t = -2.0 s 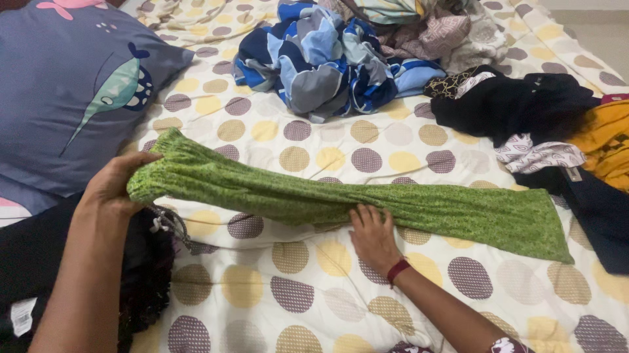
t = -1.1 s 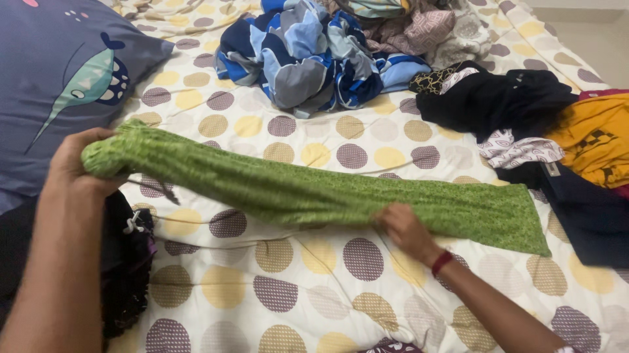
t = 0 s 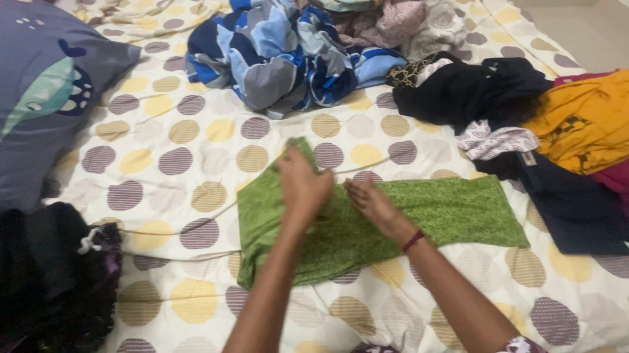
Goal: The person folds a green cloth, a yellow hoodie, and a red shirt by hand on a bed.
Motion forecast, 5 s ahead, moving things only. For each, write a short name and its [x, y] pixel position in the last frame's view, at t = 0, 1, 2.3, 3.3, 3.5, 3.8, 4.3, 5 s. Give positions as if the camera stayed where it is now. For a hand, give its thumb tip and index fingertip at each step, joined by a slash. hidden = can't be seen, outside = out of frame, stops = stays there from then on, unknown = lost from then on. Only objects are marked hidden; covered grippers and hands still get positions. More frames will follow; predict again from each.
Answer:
green patterned cloth: [349, 235] [396, 202] [408, 220] [348, 227] [345, 229] [346, 230] [342, 234] [334, 238]
left hand: [329, 172]/[282, 140] [349, 223]/[331, 199] [323, 201]/[315, 193] [248, 184]/[247, 180] [245, 195]/[239, 181] [292, 223]/[284, 201] [309, 239]/[287, 205] [385, 235]/[364, 203]
right hand: [369, 173]/[348, 178] [474, 188]/[477, 170] [443, 201]/[444, 195] [262, 275]/[259, 260] [259, 267]/[257, 250] [294, 219]/[299, 198] [385, 208]/[395, 185] [389, 209]/[395, 187]

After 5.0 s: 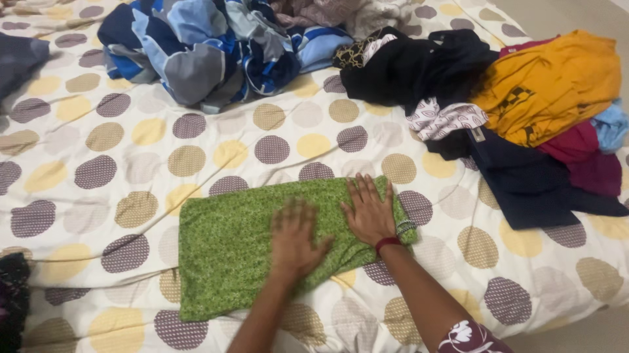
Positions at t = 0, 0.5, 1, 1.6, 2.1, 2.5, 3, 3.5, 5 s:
green patterned cloth: [285, 240] [290, 237] [290, 236] [287, 238] [286, 237] [286, 237] [288, 237] [285, 238] [342, 220]
left hand: [337, 233]/[314, 199] [232, 245]/[207, 217] [231, 246]/[208, 217] [228, 248]/[205, 218] [225, 244]/[202, 217] [227, 244]/[204, 217] [232, 249]/[207, 218] [210, 273]/[178, 227] [403, 217]/[392, 193]
right hand: [344, 203]/[350, 178] [343, 202]/[350, 178] [342, 202]/[348, 178] [340, 205]/[348, 181] [310, 198]/[324, 172] [300, 216]/[311, 198] [339, 203]/[346, 177] [340, 202]/[346, 178] [398, 176]/[376, 180]

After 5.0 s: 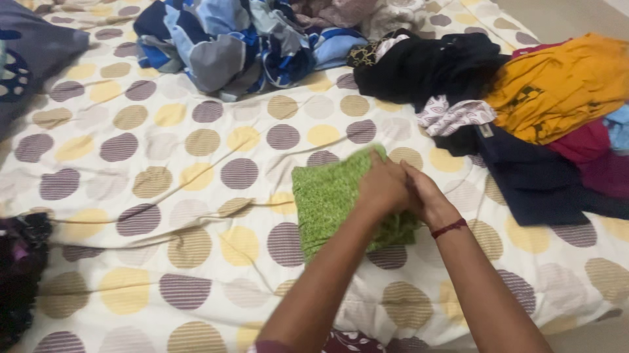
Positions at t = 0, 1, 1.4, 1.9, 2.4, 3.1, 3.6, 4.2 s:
green patterned cloth: [349, 201] [364, 207] [367, 205] [353, 207] [347, 215] [346, 214] [346, 213] [347, 204]
left hand: [408, 197]/[398, 175] [319, 171]/[314, 166] [320, 174]/[307, 163] [306, 184]/[296, 179] [300, 199]/[303, 197] [299, 193]/[299, 190] [284, 176]/[286, 177] [287, 165]/[286, 162]
right hand: [405, 162]/[384, 167] [351, 204]/[355, 194] [330, 247]/[317, 237] [298, 264]/[297, 249] [326, 194]/[330, 192] [327, 176]/[323, 173] [365, 166]/[366, 164] [297, 247]/[299, 247]

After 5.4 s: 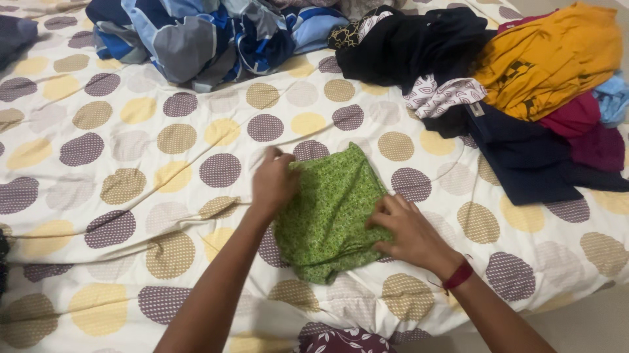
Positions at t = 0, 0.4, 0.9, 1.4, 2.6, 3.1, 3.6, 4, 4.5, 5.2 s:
green patterned cloth: [331, 213] [330, 214] [334, 211] [331, 209] [325, 197] [287, 250] [296, 242] [291, 241] [292, 240] [288, 247]
left hand: [299, 170]/[292, 161] [339, 146]/[339, 144] [306, 162]/[300, 150] [261, 173]/[255, 175] [251, 158]/[244, 138] [229, 178]/[216, 158] [258, 191]/[243, 193] [249, 193]/[247, 196] [246, 191]/[244, 198] [255, 283]/[248, 262]
right hand: [373, 252]/[370, 231] [394, 233]/[389, 226] [394, 234]/[389, 228] [288, 275]/[290, 275] [367, 202]/[385, 183] [341, 198]/[343, 179] [327, 190]/[335, 204] [330, 196]/[338, 205] [338, 191]/[346, 202] [323, 259]/[330, 249]

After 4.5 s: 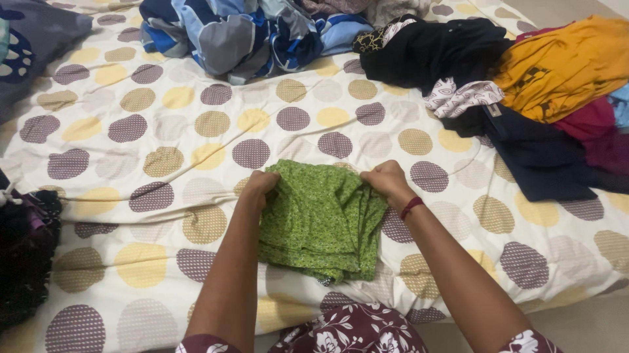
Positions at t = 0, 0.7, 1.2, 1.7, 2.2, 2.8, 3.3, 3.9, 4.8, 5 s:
green patterned cloth: [318, 220] [318, 219] [314, 220] [312, 220] [319, 218] [317, 220] [319, 220] [266, 219] outside outside
left hand: [279, 175]/[276, 181] [289, 248]/[282, 231] [278, 208]/[274, 207] [280, 208]/[270, 204] [263, 248]/[271, 240] [314, 215]/[303, 185] [287, 217]/[266, 186] [218, 228]/[235, 190] outside outside
right hand: [364, 177]/[372, 186] [350, 233]/[356, 225] [347, 219]/[350, 218] [343, 210]/[351, 192] [351, 263]/[347, 261] [310, 210]/[321, 182] [349, 199]/[364, 179] [250, 190]/[242, 167] outside outside

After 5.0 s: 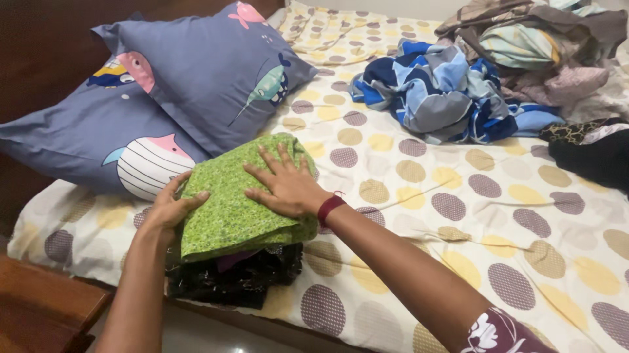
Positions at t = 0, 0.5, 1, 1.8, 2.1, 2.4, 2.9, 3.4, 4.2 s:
green patterned cloth: [246, 199] [247, 194] [249, 197] [300, 209] stops
left hand: [208, 196]/[190, 174] [244, 174]/[235, 152] [264, 184]/[241, 159] [245, 203]/[230, 174] [316, 187]/[306, 159] [469, 212]/[468, 186] [611, 252]/[603, 235] [627, 263]/[619, 239] [621, 152]/[606, 169]
right hand: [247, 193]/[246, 165] [252, 194]/[252, 161] [256, 205]/[264, 159] [526, 269]/[524, 226] [607, 296]/[609, 249] outside outside outside outside

